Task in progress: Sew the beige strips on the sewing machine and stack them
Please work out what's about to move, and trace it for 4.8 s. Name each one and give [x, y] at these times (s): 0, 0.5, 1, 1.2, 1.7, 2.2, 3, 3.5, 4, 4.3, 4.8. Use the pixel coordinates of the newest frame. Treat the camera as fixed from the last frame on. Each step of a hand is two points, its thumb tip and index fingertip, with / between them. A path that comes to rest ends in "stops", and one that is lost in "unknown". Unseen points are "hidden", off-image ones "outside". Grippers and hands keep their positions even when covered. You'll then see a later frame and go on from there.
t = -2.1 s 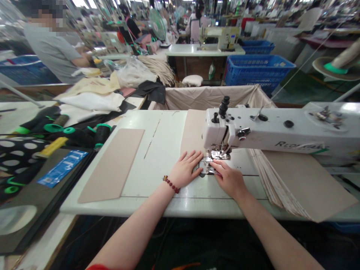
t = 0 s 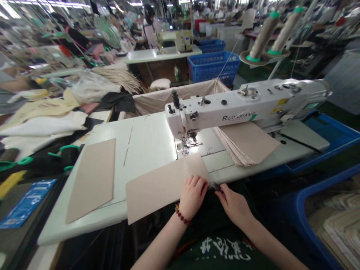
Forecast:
beige fabric strip: [166, 187] [169, 185] [167, 184] [163, 192] [81, 177] [91, 177] [81, 176] [84, 174] stops
thread snips: [217, 187] [215, 186] [219, 181] [211, 173] [200, 171] [200, 172] [202, 174] [260, 162] [270, 172] [262, 157] [288, 139]
left hand: [208, 185]/[207, 186] [207, 183]/[207, 185] [190, 183]/[192, 181] [168, 183]/[160, 172] [75, 171]/[68, 173] [84, 171]/[73, 172] [108, 179]/[101, 173] [139, 173]/[137, 162] [212, 153]/[220, 153] [226, 142]/[229, 140] [244, 160]/[252, 149]
right hand: [219, 192]/[221, 195] [217, 191]/[219, 194] [219, 185]/[221, 187] [211, 177]/[213, 176] [199, 176]/[202, 170] [200, 176]/[203, 169] [200, 181]/[204, 174] [262, 165]/[256, 151] [267, 173]/[255, 168] [261, 159]/[259, 156] [271, 142]/[268, 144]

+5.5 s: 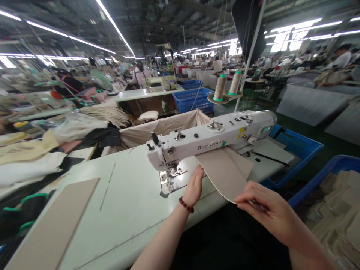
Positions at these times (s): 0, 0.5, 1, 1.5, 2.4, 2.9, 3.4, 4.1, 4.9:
beige fabric strip: [223, 173] [199, 204] [146, 240] [160, 231] [170, 225] [171, 225] [170, 222] [165, 205] [160, 184]
thread snips: [256, 205] [220, 171] [181, 180] [174, 187] [175, 188] stops
left hand: [204, 171]/[212, 167] [187, 221]/[189, 208] [131, 233]/[133, 212] [155, 226]/[152, 202] unknown
right hand: [244, 209]/[238, 207] [213, 175]/[208, 172] [185, 182]/[179, 176] [179, 190]/[170, 182] stops

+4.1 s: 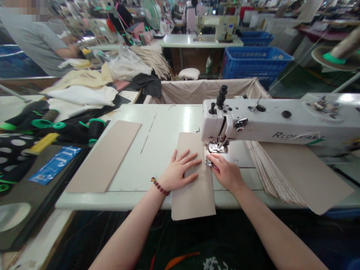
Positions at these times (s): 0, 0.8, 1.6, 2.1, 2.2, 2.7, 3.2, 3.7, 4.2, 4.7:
beige fabric strip: [192, 173] [192, 151] [192, 136] [191, 129] [191, 128] [191, 128] [191, 129] [183, 146] [176, 193] [181, 194]
thread snips: [213, 166] [212, 165] [212, 165] [214, 166] [214, 165] [214, 165] [214, 166] [213, 165] [233, 177] [233, 217]
left hand: [197, 176]/[202, 161] [197, 175]/[201, 161] [197, 173]/[203, 159] [200, 163]/[203, 150] [200, 161]/[202, 148] [200, 161]/[202, 148] [199, 161]/[201, 147] [190, 152]/[187, 143] [170, 188]/[181, 176] [221, 215]/[220, 214]
right hand: [215, 166]/[208, 156] [215, 167]/[208, 156] [215, 167]/[208, 156] [215, 166]/[209, 156] [215, 166]/[209, 156] [215, 166]/[208, 156] [215, 166]/[209, 157] [216, 167]/[209, 158] [228, 178]/[229, 180] [234, 224]/[235, 227]

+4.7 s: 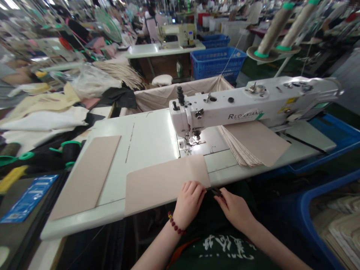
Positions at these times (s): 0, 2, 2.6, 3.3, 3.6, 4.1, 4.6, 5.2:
beige fabric strip: [167, 184] [95, 171] [89, 174] stops
beige fabric strip: [259, 143] [256, 139] [218, 173] [170, 185] [171, 187] [177, 184] [182, 183] [181, 181]
thread snips: [217, 193] [266, 168] [233, 232] [218, 131] [192, 154] stops
left hand: [206, 193]/[206, 192] [85, 160]/[73, 156] [202, 168]/[198, 156] [164, 179]/[167, 164] [171, 178]/[173, 164] [178, 176]/[178, 158] [184, 172]/[182, 153] [182, 170]/[182, 153]
right hand: [218, 197]/[221, 199] [263, 168]/[261, 149] [243, 228]/[224, 224] [223, 129]/[225, 130] [198, 154]/[192, 146] [198, 158]/[189, 149] stops

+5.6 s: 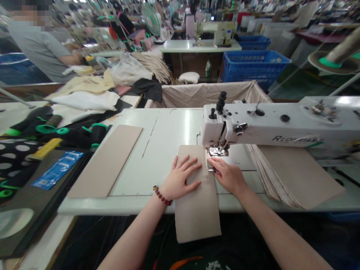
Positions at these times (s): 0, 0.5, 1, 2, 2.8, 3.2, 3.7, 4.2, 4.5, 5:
beige fabric strip: [196, 191] [194, 178] [194, 164] [192, 142] [191, 133] [191, 132] [191, 133] [191, 133] [180, 154] [160, 190]
thread snips: [214, 170] [213, 170] [213, 170] [214, 170] [216, 170] [215, 169] [216, 169] [215, 169] [216, 174] [280, 210]
right hand: [217, 171]/[209, 159] [217, 171]/[209, 160] [217, 171]/[209, 160] [217, 172]/[209, 161] [218, 171]/[209, 161] [217, 171]/[209, 161] [217, 171]/[210, 161] [218, 171]/[210, 161] [224, 178]/[217, 170] [286, 214]/[276, 205]

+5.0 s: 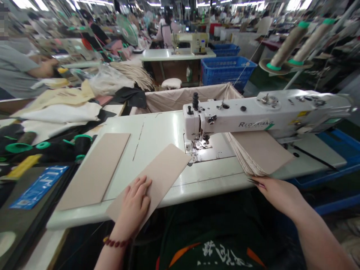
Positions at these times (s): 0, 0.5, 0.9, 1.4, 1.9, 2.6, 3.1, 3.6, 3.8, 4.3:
beige fabric strip: [153, 186] [158, 187] [158, 186] [173, 185] [176, 186] [177, 187] [175, 186] [197, 222] [199, 225] [117, 186]
thread snips: [255, 182] [255, 178] [247, 176] [240, 188] [234, 192] [223, 194] [218, 191] [246, 172] [249, 174] [234, 176]
left hand: [146, 196]/[151, 183] [147, 197]/[154, 188] [164, 189]/[166, 175] [201, 193]/[204, 176] [218, 193]/[222, 191] [212, 200]/[213, 200] [147, 210]/[154, 199] [140, 195]/[139, 202] [140, 198]/[139, 205] [87, 200]/[85, 192]
right hand: [259, 184]/[252, 180] [258, 180]/[253, 179] [249, 176]/[246, 178] [237, 189]/[241, 193] [233, 198]/[236, 199] [224, 197]/[226, 201] [218, 193]/[212, 188] [236, 175]/[234, 181] [239, 176]/[237, 181] [227, 177]/[222, 172]

